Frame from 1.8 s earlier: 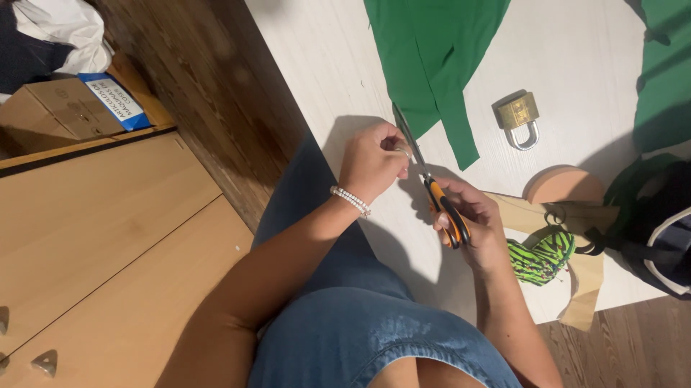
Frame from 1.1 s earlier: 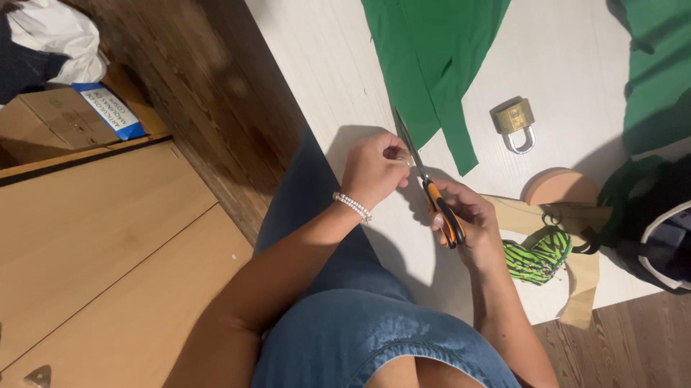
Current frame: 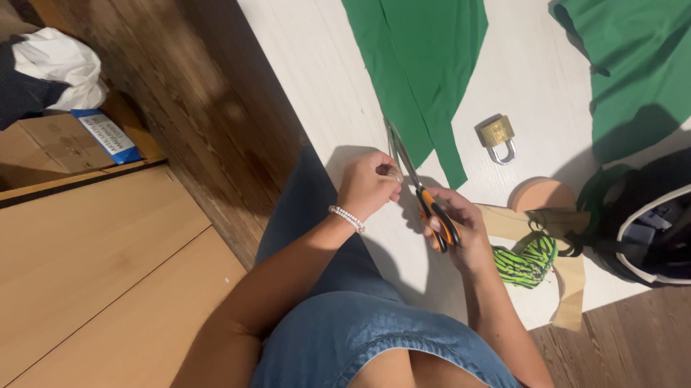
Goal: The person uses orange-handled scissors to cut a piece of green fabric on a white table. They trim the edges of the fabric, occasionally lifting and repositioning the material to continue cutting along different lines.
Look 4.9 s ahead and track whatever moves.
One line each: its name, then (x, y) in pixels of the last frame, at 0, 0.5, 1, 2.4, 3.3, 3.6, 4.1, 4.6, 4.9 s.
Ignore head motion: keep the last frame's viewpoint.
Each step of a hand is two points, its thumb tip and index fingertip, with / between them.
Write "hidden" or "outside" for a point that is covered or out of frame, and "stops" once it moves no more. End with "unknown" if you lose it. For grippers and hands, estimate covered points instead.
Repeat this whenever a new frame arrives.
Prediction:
orange-handled scissors: (420, 191) (420, 177) (419, 172) (415, 162) (409, 149) (408, 139) (404, 136) (399, 123) (397, 119)
thin green fabric sliver: (391, 149) (388, 142) (392, 142) (390, 141) (392, 143) (393, 144) (392, 143) (390, 137) (388, 135)
left hand: (393, 177)/(399, 176) (398, 186)/(402, 181) (398, 187)/(401, 181) (399, 184)/(404, 181) (400, 188)/(405, 186) stops
right hand: (430, 221)/(425, 192) (434, 206)/(425, 178) (424, 205)/(424, 175) (417, 193)/(418, 164) (411, 182)/(413, 152) (414, 171)/(415, 145) (407, 167)/(408, 139) (404, 154)/(405, 127) (404, 149)/(403, 122)

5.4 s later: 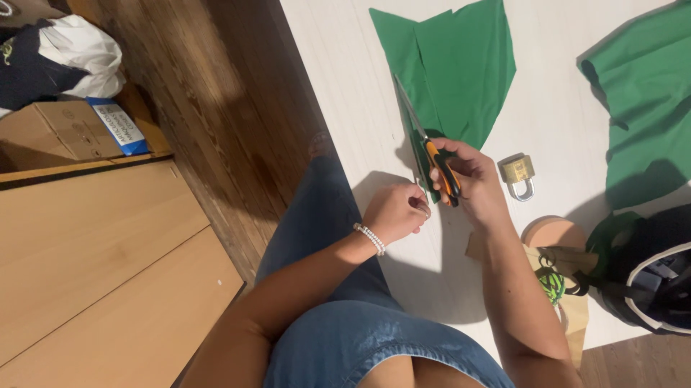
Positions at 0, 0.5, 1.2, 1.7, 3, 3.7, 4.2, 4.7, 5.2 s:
orange-handled scissors: (428, 142) (423, 129) (419, 119) (422, 120) (419, 103) (422, 99) (423, 108) (552, 255) (567, 225)
left hand: (421, 215)/(427, 212) (422, 216)/(427, 211) (423, 212)/(426, 211) (422, 212)/(427, 209) (423, 212)/(426, 212) (422, 212)/(425, 212) (422, 217)/(426, 213) (378, 47)/(369, 86) outside
right hand: (431, 173)/(432, 145) (427, 160)/(430, 134) (422, 149)/(424, 124) (432, 144)/(427, 123) (431, 130)/(427, 108) (433, 126)/(430, 104) (431, 142)/(429, 111) (533, 295)/(554, 262) (552, 250)/(561, 237)

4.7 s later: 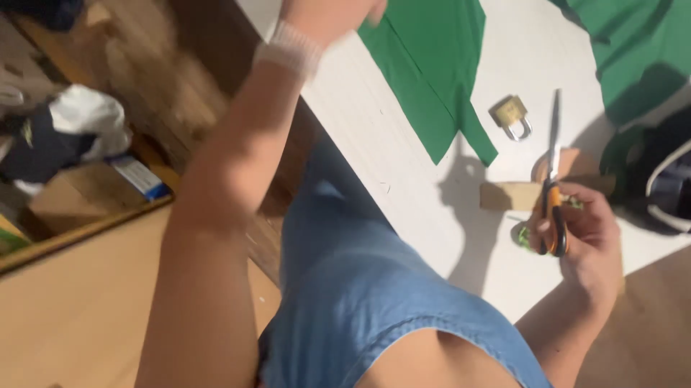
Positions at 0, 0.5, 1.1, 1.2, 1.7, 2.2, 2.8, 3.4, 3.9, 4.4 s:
orange-handled scissors: (552, 185) (567, 158) (546, 149) stops
long green fabric band: (443, 78) (443, 78) (459, 57) (460, 61) (407, 88) (410, 87) (404, 87) (405, 94) stops
left hand: (336, 41)/(338, 78) outside outside outside outside outside outside outside outside outside
right hand: (545, 228)/(558, 193) (561, 187)/(567, 171) (515, 164)/(515, 157) (510, 166)/(521, 163) (451, 164)/(469, 159) (457, 165)/(471, 161) (450, 164)/(459, 161) (450, 163)/(460, 160) (457, 159)/(468, 159) (447, 166)/(462, 165)

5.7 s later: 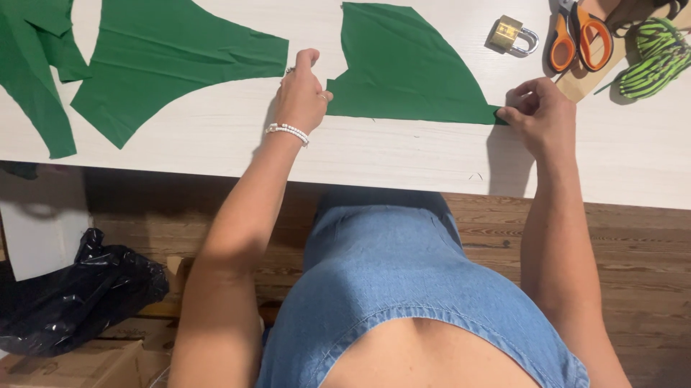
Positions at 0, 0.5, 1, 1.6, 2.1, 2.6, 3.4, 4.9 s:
orange-handled scissors: (573, 22) (573, 22) (561, 18) (577, 40) (299, 171) (308, 189) (304, 174) (314, 143)
long green fabric band: (415, 103) (417, 104) (408, 102) (408, 102) (408, 102) (408, 98) (412, 78) (412, 78)
left hand: (320, 95)/(316, 58) (318, 93)/(312, 61) (286, 99)/(284, 94) (275, 102)/(278, 103) (267, 113)/(269, 113) (311, 78)/(312, 71) (346, 20)/outside (298, 129)/(309, 115)
right hand: (502, 114)/(515, 98) (577, 94)/(583, 84) (576, 41)/(582, 34) (590, 46)/(564, 49) (300, 202)/(323, 177) (311, 222)/(331, 195) (312, 201)/(322, 179) (312, 173)/(328, 148)

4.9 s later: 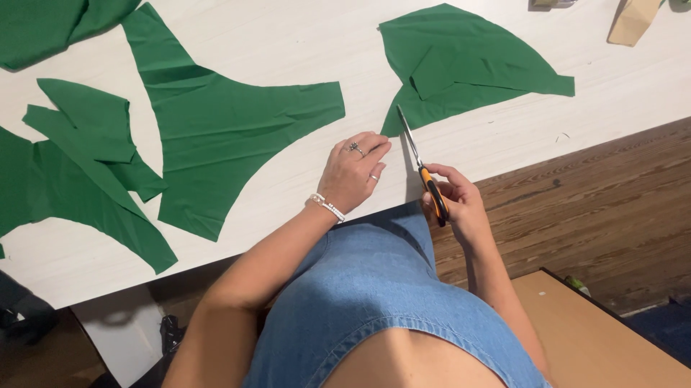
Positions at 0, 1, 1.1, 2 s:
orange-handled scissors: (422, 170) (563, 146) (624, 135) (661, 128)
long green fabric band: (484, 72) (484, 72) (484, 72) (497, 71)
small green fabric triangle: (392, 123) (356, 54) (351, 21) outside
left hand: (385, 162)/(390, 145) (369, 105)/(365, 80) (370, 70)/(364, 51) (412, 85)/(407, 84)
right hand: (422, 198)/(424, 169) (539, 167)/(560, 163) (593, 156)/(619, 156) (602, 64)/(620, 49)

